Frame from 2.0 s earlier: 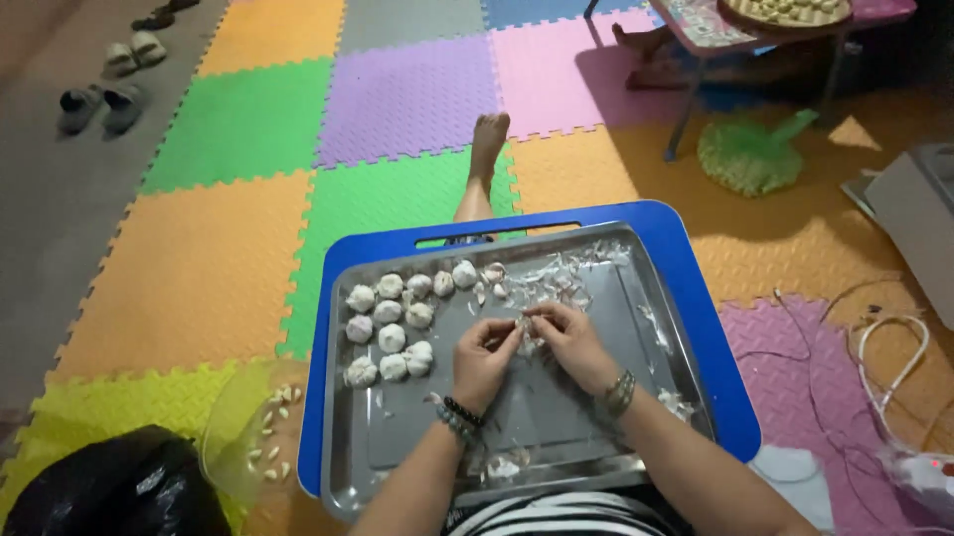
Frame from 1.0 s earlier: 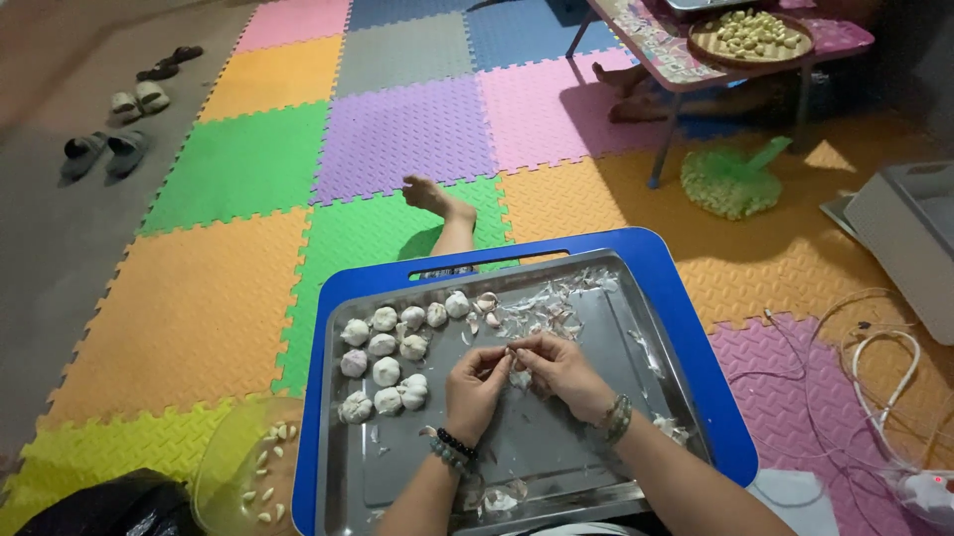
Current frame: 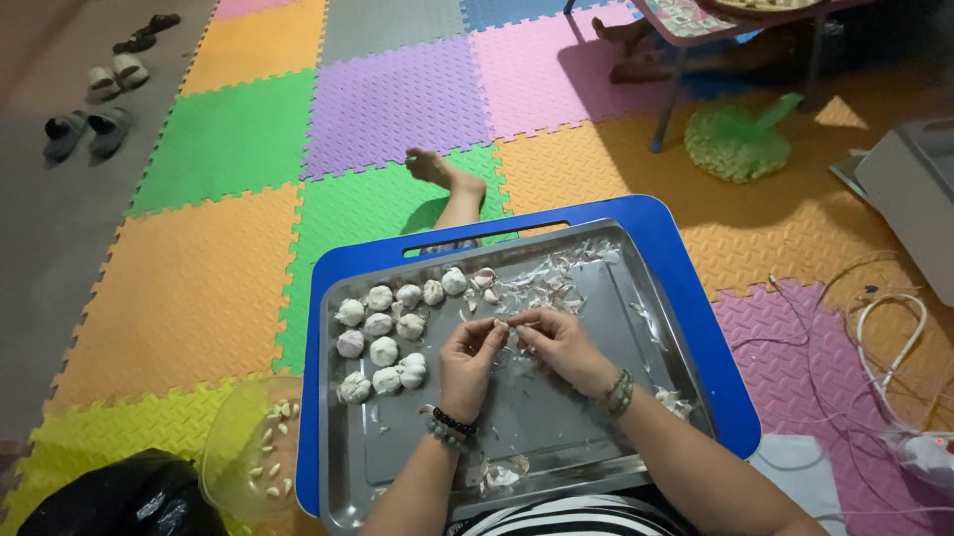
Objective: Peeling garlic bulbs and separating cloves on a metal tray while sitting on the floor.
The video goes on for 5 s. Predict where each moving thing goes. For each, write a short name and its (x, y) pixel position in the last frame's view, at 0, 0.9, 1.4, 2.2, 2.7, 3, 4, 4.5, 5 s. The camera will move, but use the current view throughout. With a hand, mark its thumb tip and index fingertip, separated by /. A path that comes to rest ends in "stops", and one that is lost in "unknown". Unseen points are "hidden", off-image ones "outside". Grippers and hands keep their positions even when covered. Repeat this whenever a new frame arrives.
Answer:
garlic clove: (501, 325) (499, 324) (503, 325) (504, 326) (504, 325) (504, 326) (483, 315) (479, 317) (496, 321)
left hand: (503, 329)/(498, 321) (494, 326)/(496, 318) (502, 333)/(500, 321) (504, 332)/(501, 320) (503, 334)/(502, 322) (503, 333)/(501, 321) (473, 319)/(475, 313) (475, 321)/(473, 312) (500, 325)/(497, 313)

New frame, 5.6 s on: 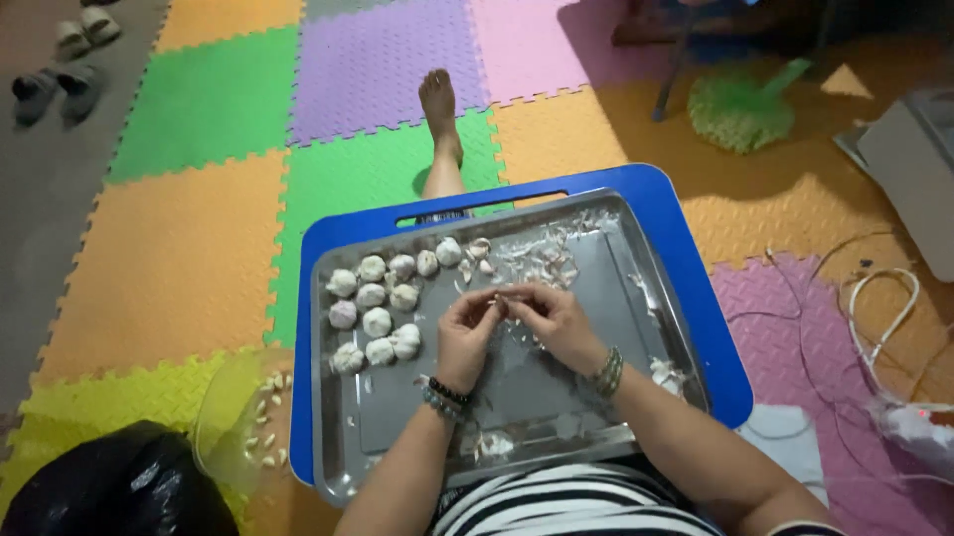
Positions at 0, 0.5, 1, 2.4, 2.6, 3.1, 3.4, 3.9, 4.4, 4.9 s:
left hand: (504, 305)/(500, 290) (503, 308)/(498, 294) (482, 295)/(480, 284) (499, 304)/(491, 299) (497, 305)/(490, 302) (498, 308)/(487, 296) (500, 308)/(488, 294) (498, 308)/(488, 296) (502, 308)/(487, 292) (498, 316)/(482, 288)

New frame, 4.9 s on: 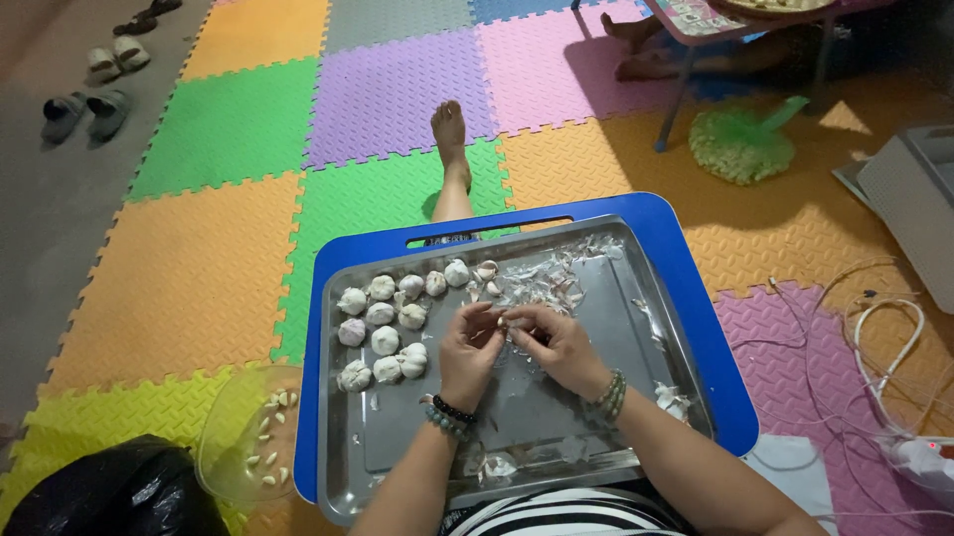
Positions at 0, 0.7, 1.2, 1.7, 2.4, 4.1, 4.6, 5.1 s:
left hand: (506, 334)/(490, 305) (509, 336)/(494, 305) (510, 333)/(497, 301) (498, 314)/(492, 308) (498, 316)/(491, 315) (510, 329)/(501, 315) stops
right hand: (514, 334)/(505, 315) (516, 323)/(508, 314) (519, 324)/(508, 314) (524, 323)/(515, 306) (518, 325)/(507, 313) (544, 306)/(546, 285) unknown

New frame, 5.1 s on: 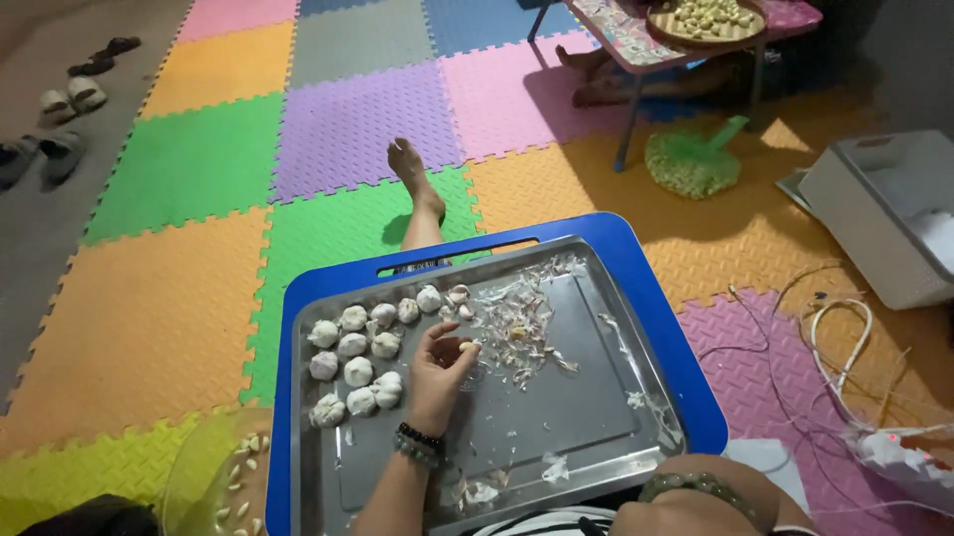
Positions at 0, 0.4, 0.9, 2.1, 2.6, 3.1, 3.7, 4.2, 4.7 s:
small black-handled knife: hidden hidden (483, 338) (500, 345) (498, 349) (495, 355) (497, 354) (504, 347) hidden
left hand: (480, 350)/(457, 326) (466, 347)/(457, 330) (461, 347)/(455, 333) (460, 345)/(459, 329) (458, 336)/(456, 330) (467, 344)/(462, 333) (473, 346)/(466, 334) (469, 346)/(462, 335) (465, 337)/(458, 328)
right hand: outside/(560, 444) (487, 375)/(479, 279) (463, 342)/(474, 282) (487, 349)/(467, 329) (482, 350)/(467, 334) (477, 358)/(466, 338) (478, 347)/(467, 341) (489, 345)/(477, 333) (483, 340)/(475, 326)

